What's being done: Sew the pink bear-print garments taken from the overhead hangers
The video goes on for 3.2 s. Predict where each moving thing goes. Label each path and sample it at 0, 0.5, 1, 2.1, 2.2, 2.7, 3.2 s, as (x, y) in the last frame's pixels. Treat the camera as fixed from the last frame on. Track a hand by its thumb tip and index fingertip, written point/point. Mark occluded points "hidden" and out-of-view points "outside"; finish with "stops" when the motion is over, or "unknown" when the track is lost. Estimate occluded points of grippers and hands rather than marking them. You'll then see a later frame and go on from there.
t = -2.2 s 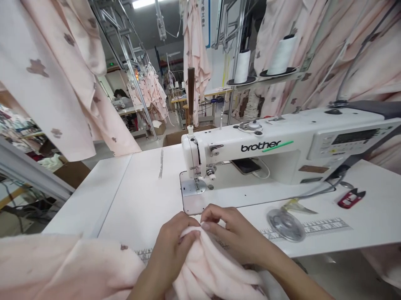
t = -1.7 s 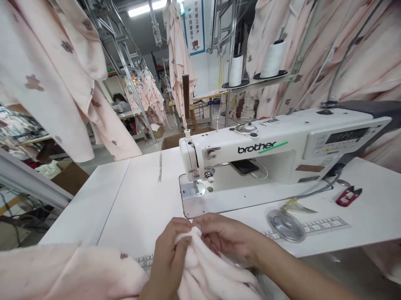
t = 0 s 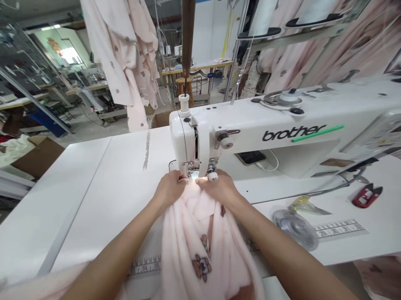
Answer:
pink bear-print fleece garment: (199, 242) (198, 221) (197, 228) (198, 234) (197, 232) (196, 226) (195, 228)
left hand: (183, 180)/(185, 184) (183, 179)/(184, 182) (183, 179)/(185, 181) (181, 176)/(183, 175) (182, 175)/(182, 177) (180, 176)/(179, 178) (182, 176)/(181, 181)
right hand: (201, 179)/(202, 180) (201, 178)/(203, 183) (201, 177)/(201, 180) (199, 173)/(200, 177) (200, 173)/(200, 177) (205, 170)/(202, 172) (204, 169)/(201, 168)

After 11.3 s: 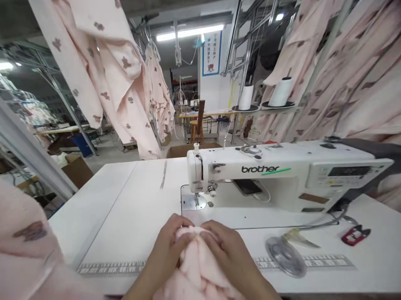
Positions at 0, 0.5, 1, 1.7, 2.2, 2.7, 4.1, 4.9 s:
pink bear-print fleece garment: (194, 268) (197, 256) (198, 255) (201, 241) (198, 254) (196, 262) (197, 245) (198, 245)
left hand: (194, 232)/(193, 232) (196, 211)/(195, 214) (195, 201)/(196, 204) (194, 199)/(196, 203) (193, 198)/(195, 201) (193, 196)/(194, 199) (192, 197)/(195, 195) (193, 197)/(193, 198)
right hand: (204, 231)/(200, 239) (206, 211)/(206, 219) (208, 204)/(206, 206) (208, 201)/(207, 205) (208, 201)/(208, 206) (207, 198)/(206, 201) (211, 194)/(209, 199) (209, 199)/(208, 205)

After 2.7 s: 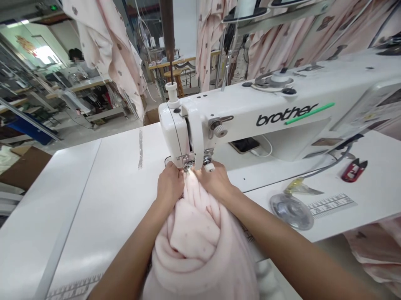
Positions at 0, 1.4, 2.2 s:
pink bear-print fleece garment: (194, 242) (193, 226) (193, 225)

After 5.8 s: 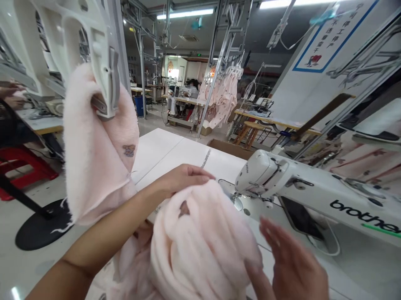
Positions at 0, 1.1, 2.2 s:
pink bear-print fleece garment: (194, 246) (186, 207) (177, 218)
left hand: (214, 181)/(215, 181) (198, 124)/(198, 142) (170, 169)/(195, 176)
right hand: (248, 244)/(266, 221) (277, 179)/(278, 160) (188, 226)/(190, 190)

